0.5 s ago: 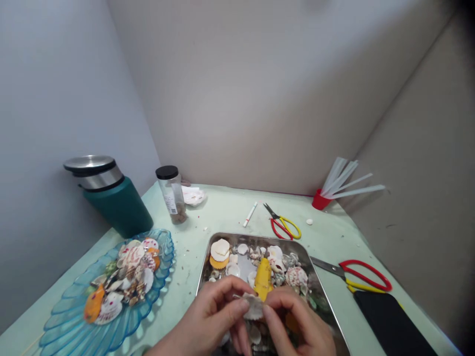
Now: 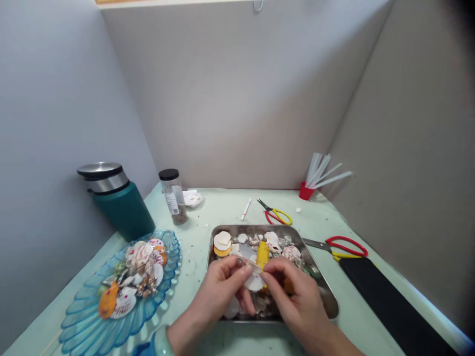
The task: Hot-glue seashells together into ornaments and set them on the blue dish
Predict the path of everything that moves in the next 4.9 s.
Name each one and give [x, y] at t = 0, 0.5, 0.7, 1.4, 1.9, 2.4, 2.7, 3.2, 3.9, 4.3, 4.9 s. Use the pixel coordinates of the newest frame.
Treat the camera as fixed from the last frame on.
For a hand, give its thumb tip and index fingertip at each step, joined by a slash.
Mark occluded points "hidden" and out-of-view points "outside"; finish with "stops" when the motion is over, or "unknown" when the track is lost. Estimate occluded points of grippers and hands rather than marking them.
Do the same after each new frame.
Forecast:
yellow hot glue gun: [263, 256] [264, 269] [267, 268] [292, 249] [293, 249] [290, 249] [291, 249] [289, 250] [293, 248] [285, 255] [302, 248]
white scallop shell with yellow patch: [222, 240] [222, 240] [222, 240] [222, 240] [222, 240] [226, 240] [228, 240] [232, 239] [237, 250] [264, 267] [275, 259]
plain white scallop shell: [255, 280] [248, 265] [247, 264] [233, 271] [233, 271] [233, 271] [233, 271] [233, 271] [233, 271] hidden hidden
thin metal hair clip: [249, 262] [238, 256] [239, 257] [230, 253] [234, 255] hidden hidden hidden hidden hidden hidden
left hand: [255, 265]/[255, 275] [248, 259]/[243, 261] [249, 261]/[245, 260] [229, 256]/[229, 259] [226, 266]/[233, 257] [228, 242]/[226, 244] [232, 234]/[227, 239] [234, 247]/[225, 242] [244, 262]/[243, 239] [269, 282]/[267, 251] [240, 262]/[249, 256]
right hand: [266, 275]/[264, 279] [271, 276]/[268, 271] [282, 286]/[280, 273] [279, 266]/[272, 255] [279, 262]/[275, 253] [282, 263]/[277, 254] [285, 264]/[279, 256] [284, 267]/[278, 258] [284, 265]/[279, 255] [278, 272]/[278, 266] [287, 261]/[286, 253]

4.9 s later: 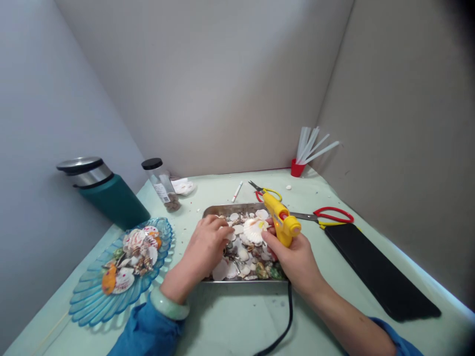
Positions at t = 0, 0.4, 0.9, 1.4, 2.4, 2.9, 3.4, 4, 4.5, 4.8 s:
yellow hot glue gun: [281, 218] [281, 217] [253, 224] [263, 218] [266, 227] [260, 232] [259, 233] [254, 239] [258, 231] [259, 231]
white scallop shell with yellow patch: [255, 230] [255, 230] [240, 240] [236, 244] stops
thin metal hair clip: hidden hidden [225, 229] [238, 235] [222, 225] stops
left hand: [225, 237]/[235, 232] [228, 240]/[233, 244] [222, 230]/[223, 234] [236, 238]/[234, 244] [221, 223]/[217, 227] stops
right hand: [263, 230]/[266, 224] [262, 230]/[265, 227] [249, 238]/[250, 232] [246, 233]/[250, 226] [255, 241]/[253, 243] [251, 247]/[262, 252] [252, 250]/[256, 249] [251, 253]/[255, 252] [253, 247]/[256, 246] [252, 247]/[257, 246]

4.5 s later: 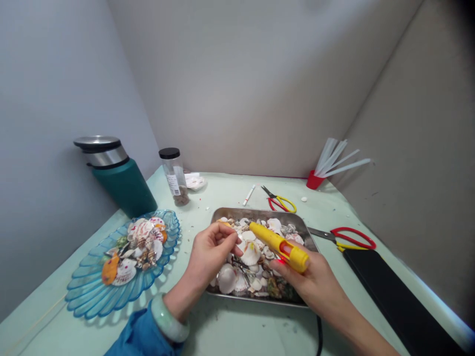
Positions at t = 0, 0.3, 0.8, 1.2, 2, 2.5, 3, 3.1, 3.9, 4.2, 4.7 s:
yellow hot glue gun: [279, 245] [280, 245] [275, 252] [282, 253] [279, 253] [278, 256] [276, 257] [275, 257] [275, 256] [278, 252] [272, 259]
left hand: [242, 233]/[236, 237] [241, 232]/[236, 234] [236, 229]/[233, 231] [235, 227]/[230, 229] [236, 231]/[232, 232] stops
right hand: [273, 262]/[275, 261] [272, 262]/[276, 261] [268, 268]/[274, 267] [271, 266]/[282, 270] [270, 267]/[278, 269] [269, 271]/[277, 271] [268, 273]/[273, 270] [267, 274]/[274, 272] [268, 271]/[274, 269] [270, 269]/[277, 268] [266, 275]/[273, 272]

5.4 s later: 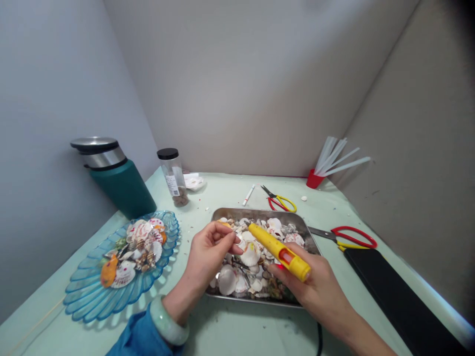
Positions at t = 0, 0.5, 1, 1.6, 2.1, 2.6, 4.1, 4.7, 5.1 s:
yellow hot glue gun: [279, 250] [275, 257] [277, 251] [274, 258] [274, 260] [274, 256] [280, 248] stops

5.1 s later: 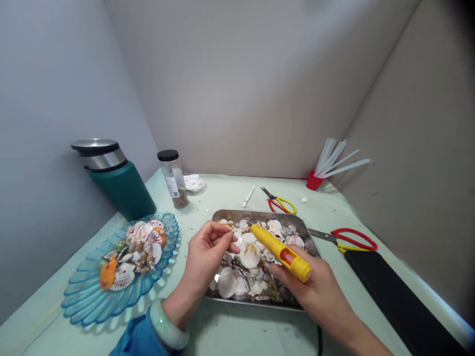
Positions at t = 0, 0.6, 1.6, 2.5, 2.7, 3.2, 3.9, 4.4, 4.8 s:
yellow hot glue gun: [281, 251] [277, 258] [280, 251] [275, 260] [274, 261] [282, 252] [278, 257] stops
left hand: [236, 232]/[228, 233] [234, 230]/[227, 231] [237, 233]/[232, 235] [238, 233]/[232, 235] [239, 234]/[232, 235] [237, 233]/[230, 235] [237, 236]/[234, 238] [239, 238]/[235, 240] [239, 234]/[231, 235]
right hand: [271, 265]/[278, 266] [270, 272]/[275, 270] [272, 268]/[276, 266] [268, 277]/[273, 274] [268, 277]/[274, 275] [273, 268]/[280, 268] [269, 272]/[275, 269] stops

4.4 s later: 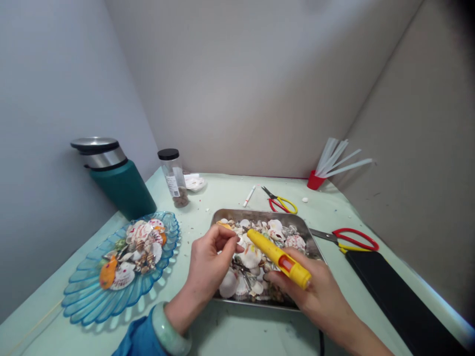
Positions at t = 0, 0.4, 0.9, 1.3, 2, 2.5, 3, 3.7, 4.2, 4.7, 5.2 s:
yellow hot glue gun: [278, 257] [277, 259] [274, 263] [277, 260] [276, 257] [292, 247] [277, 258] [273, 245] [270, 235] stops
white scallop shell with yellow patch: [251, 256] [251, 256] [251, 256] [251, 256] [251, 256] [251, 256] [251, 256] [242, 243] [255, 247] [257, 258] [257, 257]
thin metal hair clip: [239, 236] [236, 235] [237, 235] [236, 234] [236, 234] [235, 234] [233, 232] [233, 225] [242, 240] [248, 245] [248, 244]
left hand: [239, 238]/[235, 240] [239, 234]/[231, 235] [240, 234]/[232, 235] [238, 233]/[230, 233] [237, 233]/[230, 235] [234, 232]/[227, 231] [231, 232]/[225, 232] [227, 230]/[221, 230] [239, 240]/[234, 240] [245, 243]/[239, 244] [246, 243]/[239, 244]
right hand: [270, 273]/[275, 270] [269, 275]/[274, 271] [268, 279]/[272, 276] [270, 274]/[274, 270] [269, 272]/[273, 266] [282, 259]/[285, 260] [281, 268]/[287, 257] [251, 246]/[251, 246] [258, 245]/[255, 234] [260, 254]/[260, 254] [258, 254]/[260, 253]

